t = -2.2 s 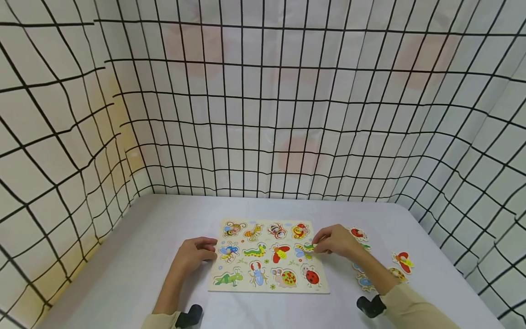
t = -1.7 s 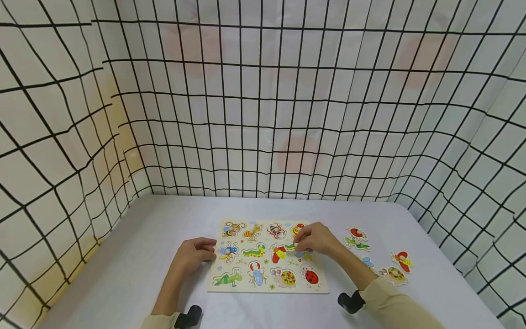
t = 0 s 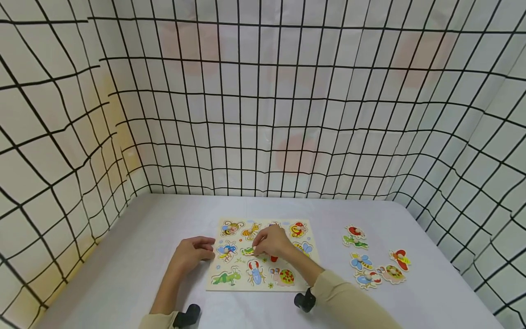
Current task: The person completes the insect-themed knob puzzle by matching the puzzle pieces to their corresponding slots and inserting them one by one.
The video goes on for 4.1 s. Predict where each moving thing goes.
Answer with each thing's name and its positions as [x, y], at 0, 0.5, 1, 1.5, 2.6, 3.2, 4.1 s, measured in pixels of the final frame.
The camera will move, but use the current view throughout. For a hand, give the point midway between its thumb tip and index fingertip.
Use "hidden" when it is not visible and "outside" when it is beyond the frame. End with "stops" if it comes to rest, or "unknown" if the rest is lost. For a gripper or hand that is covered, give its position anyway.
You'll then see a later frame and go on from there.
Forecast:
right hand: [258, 249] [255, 250] [255, 249] [255, 250] [255, 250] [261, 244] [296, 236]

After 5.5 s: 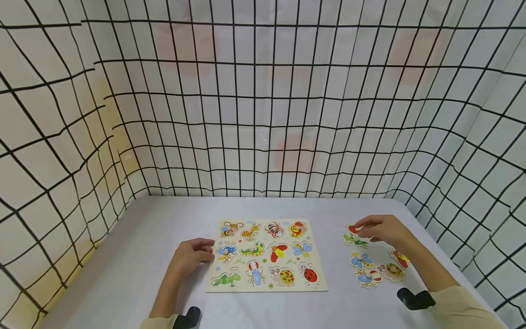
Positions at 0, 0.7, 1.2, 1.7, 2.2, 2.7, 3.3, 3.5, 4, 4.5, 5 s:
red-winged yellow insect puzzle piece: [399, 258] [399, 258] [399, 258] [400, 258] [400, 258] [400, 257] [388, 251] [379, 247] [357, 243] [341, 243] [327, 243]
right hand: [359, 229] [393, 238] [400, 248] [400, 253] [400, 253] [400, 252] [389, 245] [380, 242] [359, 240] [343, 240] [328, 240]

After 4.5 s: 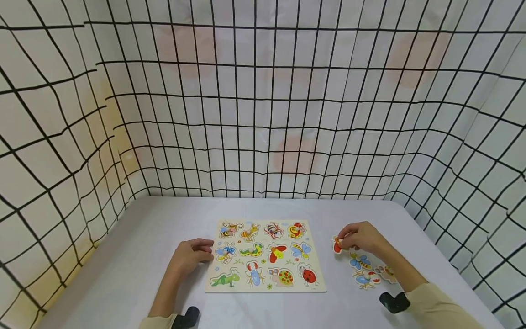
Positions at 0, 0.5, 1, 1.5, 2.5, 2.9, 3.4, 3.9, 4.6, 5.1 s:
red-winged yellow insect puzzle piece: [339, 244] [325, 244] [308, 247] [292, 251] [277, 253] stops
right hand: [342, 241] [327, 241] [310, 244] [294, 247] [279, 249] [278, 250] [277, 250] [277, 250] [281, 247] [298, 244]

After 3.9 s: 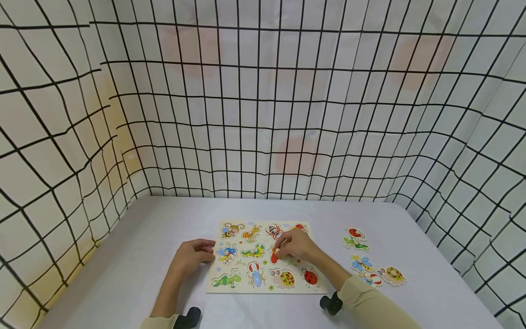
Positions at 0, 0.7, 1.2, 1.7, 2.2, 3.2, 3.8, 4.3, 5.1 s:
right hand: [279, 251] [283, 248] [300, 246] [319, 246] [340, 248] [359, 257] [361, 261] [361, 261] [356, 257]

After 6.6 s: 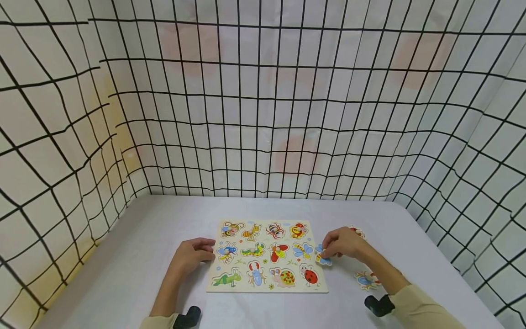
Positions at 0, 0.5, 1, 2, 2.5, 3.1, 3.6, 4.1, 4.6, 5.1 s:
blue butterfly puzzle piece: [324, 255] [313, 255] [310, 253] [303, 251] stops
right hand: [325, 251] [315, 250] [312, 250] [308, 250] [306, 249] [307, 250] [307, 251] [306, 250] [314, 245] [332, 239]

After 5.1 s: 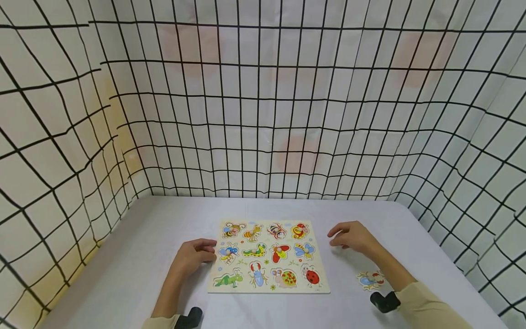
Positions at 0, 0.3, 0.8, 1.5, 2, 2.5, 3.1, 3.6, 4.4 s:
green grasshopper puzzle piece: [358, 243] [358, 243] [358, 243] [355, 242] [356, 241] [349, 244] [345, 250] [335, 252] [295, 253]
right hand: [333, 240] [344, 238] [357, 236] [359, 241] [359, 241] [351, 242] [347, 246] [337, 247] [298, 248]

